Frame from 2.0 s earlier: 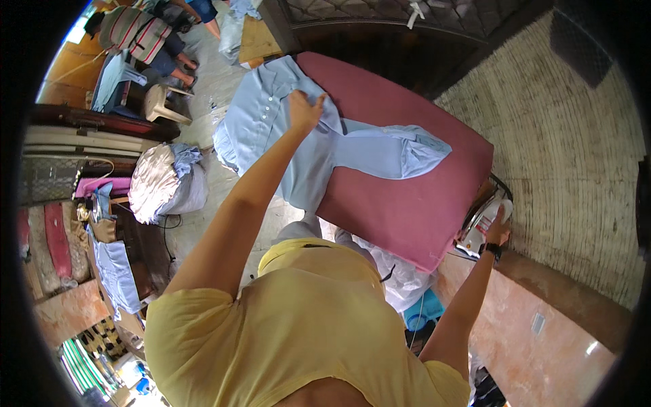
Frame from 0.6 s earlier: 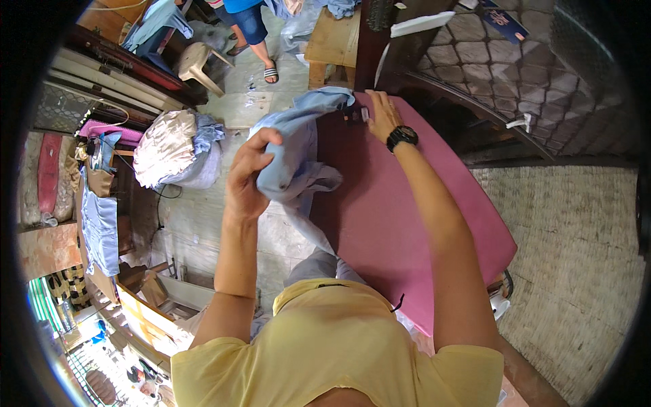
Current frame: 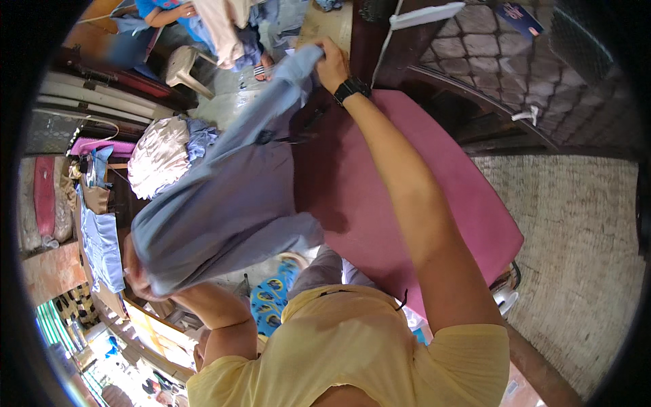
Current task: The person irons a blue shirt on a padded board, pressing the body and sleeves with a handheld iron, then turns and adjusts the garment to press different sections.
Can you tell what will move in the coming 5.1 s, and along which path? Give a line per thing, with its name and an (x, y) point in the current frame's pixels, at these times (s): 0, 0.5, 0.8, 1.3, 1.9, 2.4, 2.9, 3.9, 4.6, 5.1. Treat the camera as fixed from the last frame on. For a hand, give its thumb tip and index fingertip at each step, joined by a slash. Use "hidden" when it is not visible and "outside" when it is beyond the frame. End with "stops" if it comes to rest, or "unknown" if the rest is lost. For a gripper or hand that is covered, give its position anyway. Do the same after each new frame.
light blue button-up shirt: (229, 193) (365, 196) (403, 308) (407, 244) (402, 206) (392, 199) (384, 190) (386, 187) (386, 181) (400, 207)
left hand: (157, 261)/(157, 242) (109, 278)/(102, 270) (72, 292)/(60, 288) (121, 61)/(126, 41) (212, 260)/(209, 247) (333, 259)/(336, 248) (375, 269)/(379, 258) (394, 271)/(407, 260) (411, 271)/(429, 263) (469, 218)/(476, 206)
right hand: (320, 50)/(315, 44) (604, 254)/(616, 235) (559, 339)/(569, 329) (576, 189)/(582, 180) (558, 201)/(561, 192) (492, 246)/(504, 236) (491, 237)/(507, 238) (448, 249)/(449, 247) (449, 249)/(454, 245) (446, 248)/(464, 243)

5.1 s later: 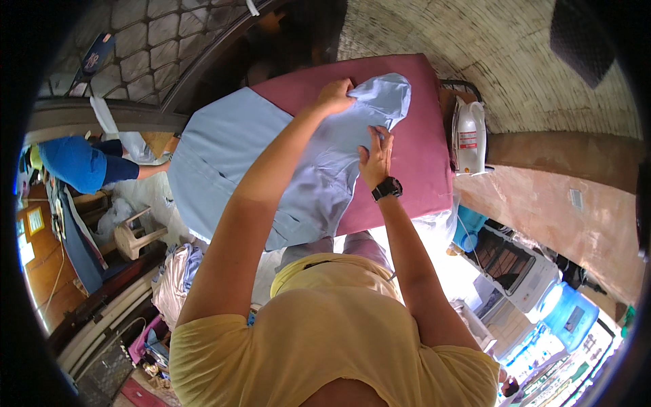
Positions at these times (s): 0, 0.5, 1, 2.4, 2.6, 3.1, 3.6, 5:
light blue button-up shirt: (290, 168) (291, 167) (280, 163) (293, 166) (295, 164) (278, 168) (278, 173) (263, 184)
white clothes iron: (468, 137) (468, 137) (468, 137) (354, 149) (360, 144) (345, 101) (342, 150) (328, 140)
left hand: (355, 104)/(351, 88) (345, 97)/(353, 81) (366, 154)/(378, 133) (353, 67)/(346, 66) (361, 73)/(353, 67) (303, 91)/(300, 89) (297, 119)/(293, 115) (336, 221)/(338, 201)
right hand: (364, 148)/(369, 128) (362, 159)/(372, 131) (348, 172)/(357, 175) (346, 127)/(362, 135) (358, 122)/(367, 137) (334, 78)/(351, 93) (331, 144)/(346, 141) (302, 117)/(324, 121)

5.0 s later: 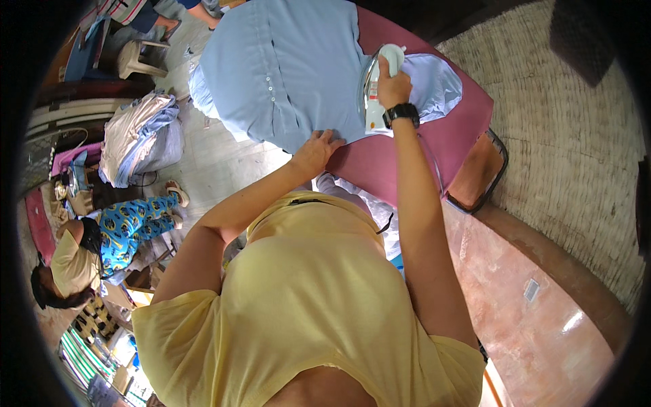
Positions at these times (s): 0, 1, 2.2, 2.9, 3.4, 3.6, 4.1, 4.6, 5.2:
light blue button-up shirt: (300, 76) (294, 59) (337, 69) (337, 69) (337, 69) (337, 69) (319, 75) (311, 79) (298, 73)
white clothes iron: (381, 88) (368, 135) (393, 82) (407, 93) (416, 87) (397, 101) (377, 85) (373, 96) (367, 142)
left hand: (326, 156)/(342, 142) (353, 56)/(361, 53) (408, 37)/(417, 39) (431, 44)/(437, 41) (443, 53)/(456, 50) (398, 49)/(401, 45) (354, 53)/(356, 51) (349, 47)/(349, 36) (315, 164)/(330, 151)
right hand: (378, 56)/(386, 76) (362, 125)/(371, 136) (399, 61)/(401, 82) (423, 73)/(416, 87) (437, 67)/(427, 85) (406, 82)/(405, 95) (375, 64)/(378, 79) (371, 75)/(375, 92) (359, 139)/(369, 145)

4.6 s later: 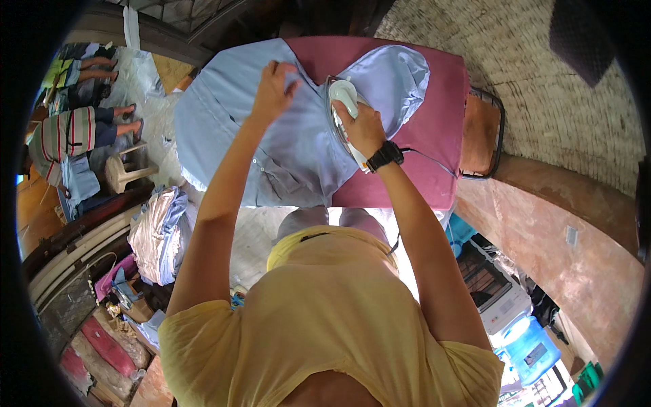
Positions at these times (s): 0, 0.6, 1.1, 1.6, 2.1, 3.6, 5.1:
light blue button-up shirt: (285, 132) (271, 130) (276, 126) (276, 120) (299, 125) (298, 130) (222, 170)
white clothes iron: (349, 119) (364, 169) (371, 168) (368, 106) (387, 83) (447, 183) (481, 157)
left hand: (301, 83)/(296, 73) (328, 203)/(336, 186) (324, 198)/(333, 182) (315, 149)/(318, 137) (336, 86)/(328, 78) (303, 83)/(310, 76) (193, 17)/(195, 13)
right hand: (336, 103)/(349, 113) (355, 170)/(368, 166) (360, 156)/(370, 157) (360, 79)/(370, 90) (389, 52)/(386, 71) (449, 165)/(449, 171) (360, 179)/(363, 163)

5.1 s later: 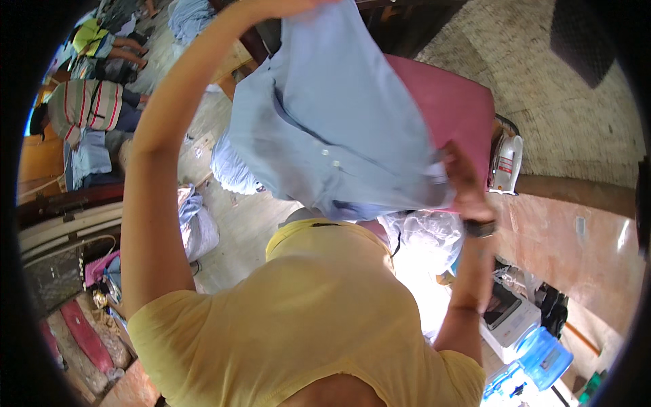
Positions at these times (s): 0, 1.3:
light blue button-up shirt: (331, 127) (378, 130)
left hand: outside (291, 59)/(290, 59)
right hand: (439, 158)/(437, 148) (442, 190)/(438, 188)

